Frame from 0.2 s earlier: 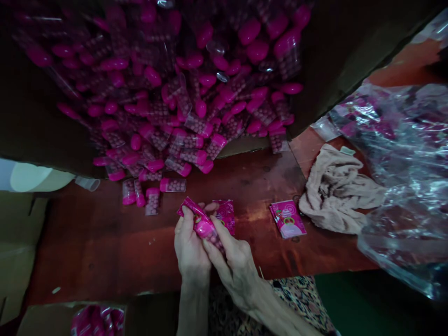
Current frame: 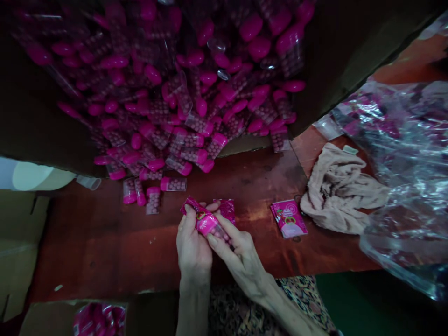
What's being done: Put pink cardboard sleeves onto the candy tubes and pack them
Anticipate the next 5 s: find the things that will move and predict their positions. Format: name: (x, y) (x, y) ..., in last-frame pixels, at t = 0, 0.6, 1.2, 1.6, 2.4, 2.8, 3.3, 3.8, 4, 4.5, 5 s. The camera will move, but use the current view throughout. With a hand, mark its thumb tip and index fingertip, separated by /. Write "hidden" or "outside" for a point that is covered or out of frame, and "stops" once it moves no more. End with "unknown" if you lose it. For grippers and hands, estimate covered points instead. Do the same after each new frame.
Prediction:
clear candy tube with pink cap: (214, 231) (211, 233) (212, 233) (211, 232) (210, 233) (209, 238) (209, 250) (206, 248) (210, 250) (222, 275) (231, 252)
pink printed sleeve: (199, 215) (196, 214) (198, 212) (197, 212) (186, 201) (209, 198) (220, 211) (218, 211) (224, 207) (244, 214) (216, 185)
left hand: (190, 204)/(203, 206) (187, 202)/(202, 207) (190, 199)/(202, 204) (194, 201)/(208, 208) (174, 190)/(188, 196) (211, 192)/(215, 198) (223, 200)/(235, 210) (221, 202)/(231, 208) (229, 197)/(240, 205) (247, 207)/(262, 221) (208, 170)/(227, 175)
right hand: (210, 238)/(206, 216) (208, 239)/(204, 215) (210, 238)/(205, 219) (204, 233)/(205, 242) (203, 233)/(207, 244) (205, 243)/(208, 247) (205, 256)/(208, 251) (200, 266)/(207, 253) (205, 260)/(211, 255) (219, 276)/(223, 275) (217, 258)/(216, 221)

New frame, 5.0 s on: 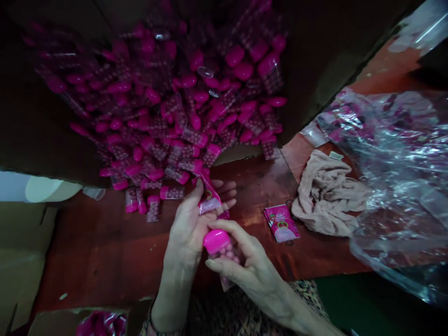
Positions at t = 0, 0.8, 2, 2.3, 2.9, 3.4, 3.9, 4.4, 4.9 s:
clear candy tube with pink cap: (221, 254) (282, 202) (252, 199) (248, 202) (256, 205) (256, 205) (248, 212) (250, 238) (244, 251)
pink printed sleeve: (209, 193) (225, 226) (239, 237) (240, 238) (244, 235) (244, 233) (239, 236) (241, 247) (241, 255)
left hand: (202, 179)/(218, 184) (236, 223)/(244, 221) (256, 252)/(254, 249) (261, 256)/(254, 254) (260, 247)/(255, 243) (257, 243)/(255, 236) (244, 233)/(245, 222) (241, 245)/(251, 244) (238, 253)/(242, 241)
right hand: (209, 260)/(209, 226) (275, 191)/(289, 182) (246, 194)/(263, 184) (240, 198)/(257, 186) (246, 200)/(266, 190) (246, 203)/(263, 191) (241, 215)/(252, 199) (244, 250)/(251, 226) (246, 256)/(244, 246)

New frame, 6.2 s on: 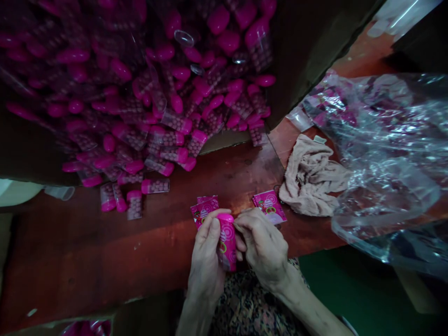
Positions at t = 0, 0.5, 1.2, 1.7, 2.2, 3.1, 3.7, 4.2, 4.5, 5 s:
clear candy tube with pink cap: (225, 237) (227, 235) (230, 225) (240, 223) (242, 227) (249, 237) (252, 234) (247, 234) (231, 255) (232, 227)
pink printed sleeve: (226, 245) (228, 243) (233, 232) (241, 229) (242, 232) (248, 241) (249, 237) (244, 235) (231, 256) (237, 232)
left hand: (218, 218)/(228, 215) (219, 215)/(230, 214) (228, 222)/(230, 215) (228, 231)/(234, 221) (228, 231)/(233, 238) (232, 236)/(241, 244) (239, 239)/(248, 229) (235, 237)/(243, 228) (221, 237)/(228, 223) (221, 217)/(226, 216)
right hand: (242, 226)/(231, 229) (239, 221)/(236, 224) (233, 236)/(234, 213) (238, 234)/(238, 212) (238, 238)/(234, 219) (242, 242)/(241, 232) (247, 241)/(247, 228) (244, 238)/(241, 226) (225, 260)/(215, 248) (232, 235)/(233, 223)

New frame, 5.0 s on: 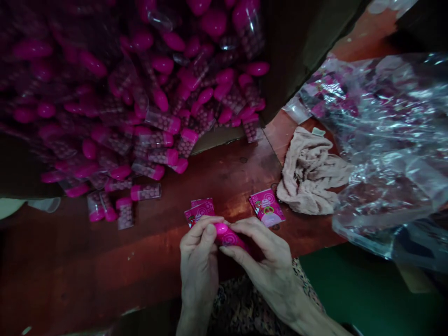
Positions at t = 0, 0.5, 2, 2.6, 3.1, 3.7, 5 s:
clear candy tube with pink cap: (227, 235) (233, 242) (261, 262) (250, 247) (241, 227) (239, 218) (230, 256)
pink printed sleeve: (232, 241) (234, 246) (265, 257) (251, 239) (240, 222) (239, 215) (235, 264)
left hand: (214, 224)/(220, 222) (229, 240)/(229, 231) (253, 270)/(248, 248) (243, 264)/(248, 256) (239, 248)/(248, 239) (237, 241)/(246, 235) (224, 249)/(224, 242)
right hand: (227, 243)/(227, 232) (244, 240)/(229, 237) (265, 245)/(259, 245) (266, 267)/(256, 264) (258, 239)/(248, 245) (250, 230)/(250, 240) (245, 262)/(233, 267)

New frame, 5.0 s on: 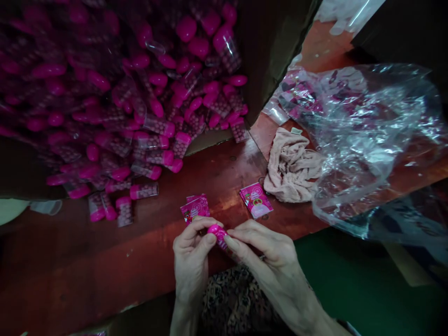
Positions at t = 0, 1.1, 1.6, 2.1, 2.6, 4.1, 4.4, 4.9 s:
clear candy tube with pink cap: (220, 236) (220, 257) (220, 255) (217, 251) (222, 254) (219, 229) stops
pink printed sleeve: (224, 243) (220, 264) (220, 261) (215, 256) (220, 259) (220, 233) stops
left hand: (215, 232)/(215, 226) (215, 224)/(216, 226) (219, 220)/(221, 232) unknown
right hand: (232, 239)/(222, 244) (232, 229)/(228, 242) (232, 231)/(230, 245) (227, 233)/(218, 232) (227, 233)/(231, 235) (232, 219)/(222, 212) (235, 221)/(225, 209) (240, 222)/(229, 227)

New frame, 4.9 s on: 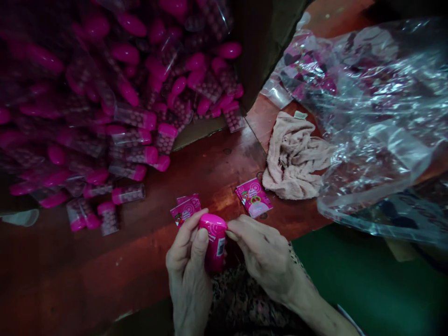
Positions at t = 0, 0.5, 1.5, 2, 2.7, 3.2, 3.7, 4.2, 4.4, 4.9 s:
clear candy tube with pink cap: (214, 240) (219, 240) (213, 240) (220, 242) (215, 230) (219, 227) (220, 231) (228, 240) (227, 244) (227, 251)
pink printed sleeve: (215, 247) (219, 246) (214, 246) (221, 250) (219, 245) (224, 231) (228, 242) (231, 246) (229, 251) (227, 257)
left hand: (203, 230)/(200, 215) (211, 222)/(214, 213) (205, 225)/(210, 217) (218, 231)/(217, 220) (214, 232)/(209, 222) (210, 224)/(214, 220) (217, 228)/(220, 224) (217, 227)/(219, 221) (218, 223)/(222, 221) (221, 225)/(224, 223)
right hand: (235, 233)/(222, 239) (241, 217)/(233, 216) (248, 222)/(245, 232) (239, 227)/(239, 240) (231, 238)/(216, 223) (227, 232)/(216, 223) (233, 226)/(225, 234) (235, 220)/(232, 234) (234, 220)/(225, 226) (239, 223)/(231, 236)

